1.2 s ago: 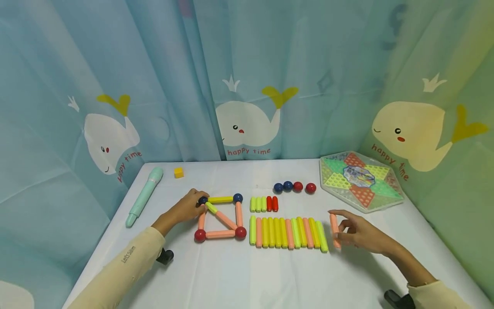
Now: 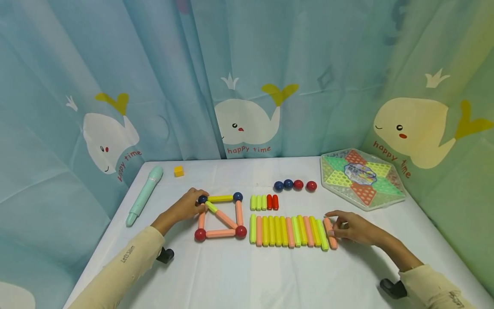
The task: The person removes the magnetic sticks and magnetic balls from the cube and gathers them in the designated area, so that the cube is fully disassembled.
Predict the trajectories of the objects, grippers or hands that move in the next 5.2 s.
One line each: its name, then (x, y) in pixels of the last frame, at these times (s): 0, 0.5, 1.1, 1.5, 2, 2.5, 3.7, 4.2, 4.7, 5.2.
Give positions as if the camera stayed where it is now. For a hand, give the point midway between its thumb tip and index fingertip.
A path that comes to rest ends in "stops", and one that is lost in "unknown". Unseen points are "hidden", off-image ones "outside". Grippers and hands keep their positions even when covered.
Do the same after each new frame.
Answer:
magnetic stick and ball frame: (203, 214) (198, 214) (195, 216) (195, 216) (195, 218) (195, 219) (194, 219) (195, 217) stops
right hand: (336, 224) (335, 226) (323, 218) (280, 226) (248, 234) (242, 238) (238, 238) stops

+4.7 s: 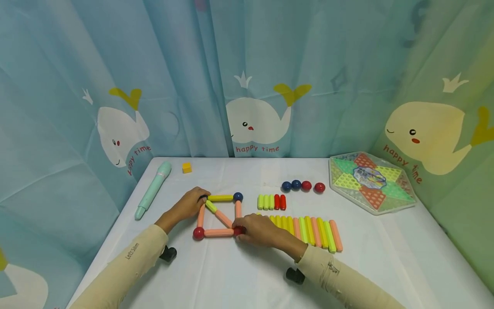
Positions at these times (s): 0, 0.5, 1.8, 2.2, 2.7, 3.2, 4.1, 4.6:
red magnetic ball: (239, 232) (240, 230) (282, 178) (278, 179) stops
right hand: (244, 235) (244, 233) (287, 181) (285, 181) (284, 184) (283, 185) (280, 175) (252, 202)

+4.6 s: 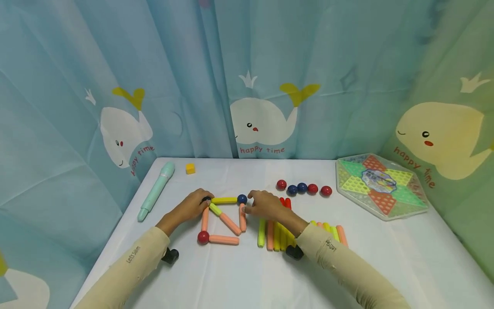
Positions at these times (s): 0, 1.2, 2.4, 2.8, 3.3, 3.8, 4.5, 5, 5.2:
long pink magnetic stick: (242, 218) (250, 215) (253, 206) (273, 208) (327, 227) (361, 243) (356, 245) stops
right hand: (256, 205) (255, 209) (257, 207) (273, 207) (331, 226) (366, 241) (362, 242) (346, 230) (310, 226)

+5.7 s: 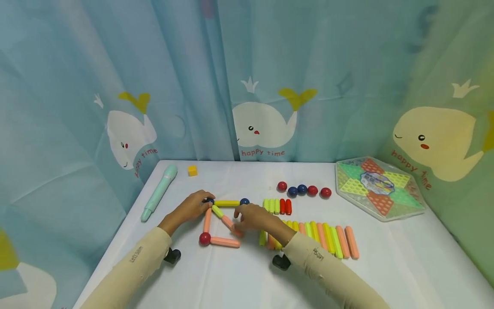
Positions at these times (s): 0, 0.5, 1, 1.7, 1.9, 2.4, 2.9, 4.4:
long pink magnetic stick: (230, 225) (230, 224) (235, 221) (329, 222) (357, 231) (360, 242) stops
right hand: (244, 224) (235, 224) (238, 219) (330, 215) (359, 223) (362, 232) (361, 230) (227, 245)

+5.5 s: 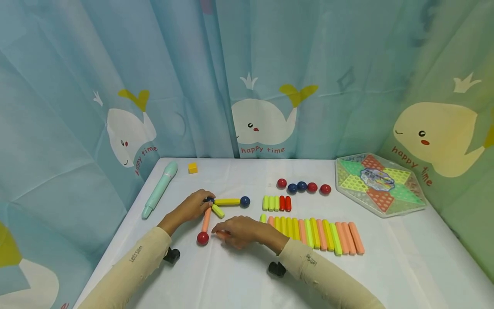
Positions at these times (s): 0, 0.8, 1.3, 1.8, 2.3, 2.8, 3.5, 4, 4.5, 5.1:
long pink magnetic stick: (223, 237) (279, 220) (357, 232) (371, 239) (364, 238) (360, 237) (353, 236) (349, 235) (347, 231) (347, 231)
right hand: (227, 237) (284, 219) (361, 228) (376, 238) (368, 236) (365, 235) (358, 235) (356, 231) (312, 198) (251, 204)

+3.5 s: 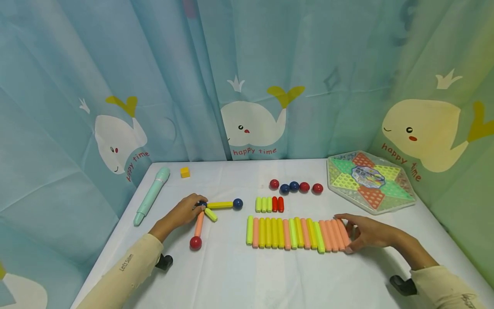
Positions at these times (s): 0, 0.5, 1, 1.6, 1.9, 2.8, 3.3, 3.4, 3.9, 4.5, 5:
blue magnetic ball: (238, 204) (238, 204) (238, 204) (238, 202) (236, 202) (263, 175) (266, 180) (266, 181) (265, 182) stops
right hand: (349, 233) (347, 229) (302, 197) (244, 206) (242, 206) (268, 177) (272, 181) (272, 183) (273, 185) (274, 184) (248, 184)

